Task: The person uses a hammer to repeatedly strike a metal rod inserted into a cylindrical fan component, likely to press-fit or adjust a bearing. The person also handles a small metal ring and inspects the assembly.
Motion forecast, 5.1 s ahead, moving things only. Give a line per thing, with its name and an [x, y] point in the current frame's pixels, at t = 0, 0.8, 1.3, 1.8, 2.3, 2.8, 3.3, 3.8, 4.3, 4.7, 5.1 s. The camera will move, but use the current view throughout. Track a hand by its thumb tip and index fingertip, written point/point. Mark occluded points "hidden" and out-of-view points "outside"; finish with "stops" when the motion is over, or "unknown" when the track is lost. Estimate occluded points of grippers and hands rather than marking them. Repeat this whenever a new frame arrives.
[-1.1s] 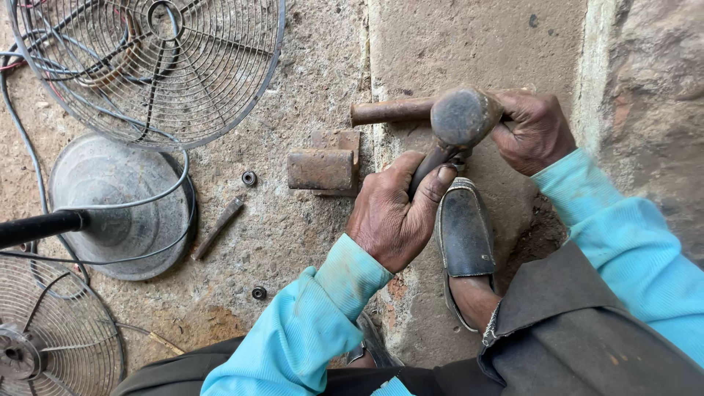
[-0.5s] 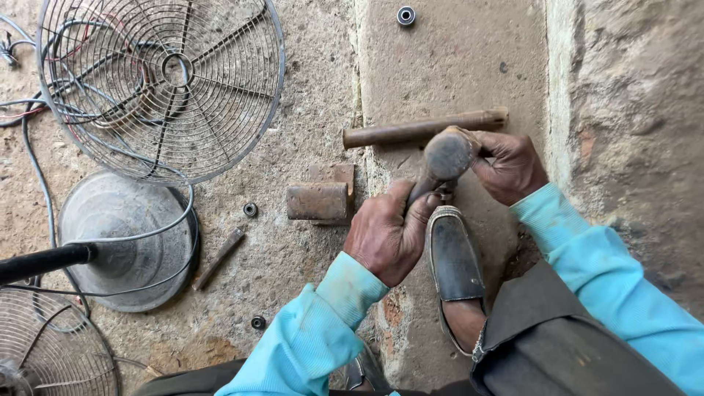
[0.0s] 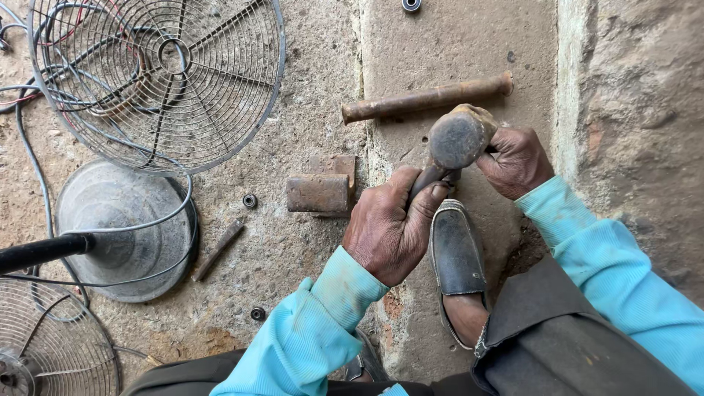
hammer with dark handle: [443, 161] [467, 164] [433, 193] [381, 251] [406, 183] [433, 173] [423, 209] [312, 285] [299, 279] stops
cylindrical fan rotor on shaft: [451, 179] [450, 148] [446, 163] [442, 177] [442, 177] [442, 177] [442, 177] [442, 177] [433, 174] [448, 155] [463, 130]
short steel punch rod: hidden hidden hidden [501, 124] [478, 132] [486, 142] [493, 152] [512, 165] [484, 163] [484, 157] [484, 156]
long rusty metal pipe: [427, 99] [427, 99] [427, 99] [427, 99] [427, 99] [427, 99] [427, 99] [427, 99] [427, 99] [437, 117] [445, 109]
left hand: [443, 188]/[434, 185] [464, 194]/[452, 186] [432, 209]/[424, 211] [381, 261]/[373, 269] [408, 201]/[407, 198] [434, 194]/[433, 192] [420, 228]/[413, 228] [319, 285]/[317, 274] [361, 243]/[361, 249] [391, 145]/[404, 116] [395, 140]/[407, 116]
right hand: [469, 149]/[473, 146] [463, 158]/[462, 135] [473, 154]/[469, 139] [487, 126]/[484, 120] [455, 140]/[456, 131] [450, 153]/[448, 137] [473, 156]/[473, 147] [497, 157]/[498, 160] [456, 163]/[470, 167] [449, 161]/[472, 162] [457, 159]/[474, 161]

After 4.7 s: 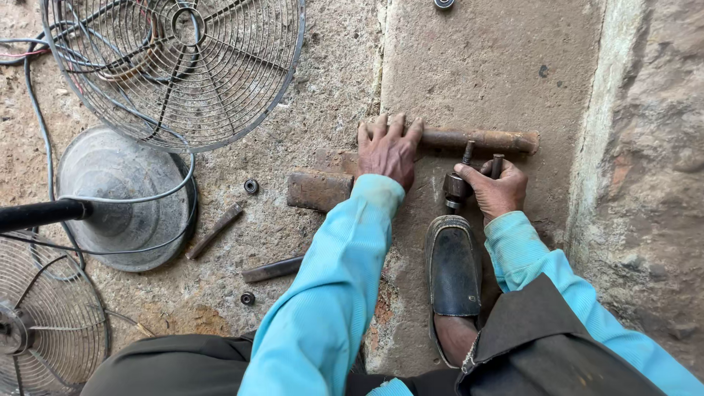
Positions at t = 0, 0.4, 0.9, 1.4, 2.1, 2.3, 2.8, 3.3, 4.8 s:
cylindrical fan rotor on shaft: [456, 185] [477, 157] [476, 149] [467, 141] [452, 118] [399, 115] [132, 284] [170, 284] [252, 288]
short steel punch rod: [496, 169] [496, 168] [495, 165] [494, 163] [503, 158] [512, 159] [486, 199] [454, 212] [451, 217]
left hand: [401, 145]/[418, 116] [406, 140]/[421, 116] [406, 145]/[420, 118] [410, 149]/[419, 120] [434, 167]/[418, 123] [469, 203]/[441, 148] [331, 283]/[311, 219] [307, 277]/[302, 242] [334, 296]/[342, 301]
right hand: [459, 168]/[483, 173] [468, 168]/[486, 171] [461, 164]/[482, 167] [466, 161]/[482, 166] [475, 152]/[493, 156] [488, 159]/[505, 163] [434, 233]/[470, 216] [404, 244]/[438, 229] [414, 260]/[441, 239]

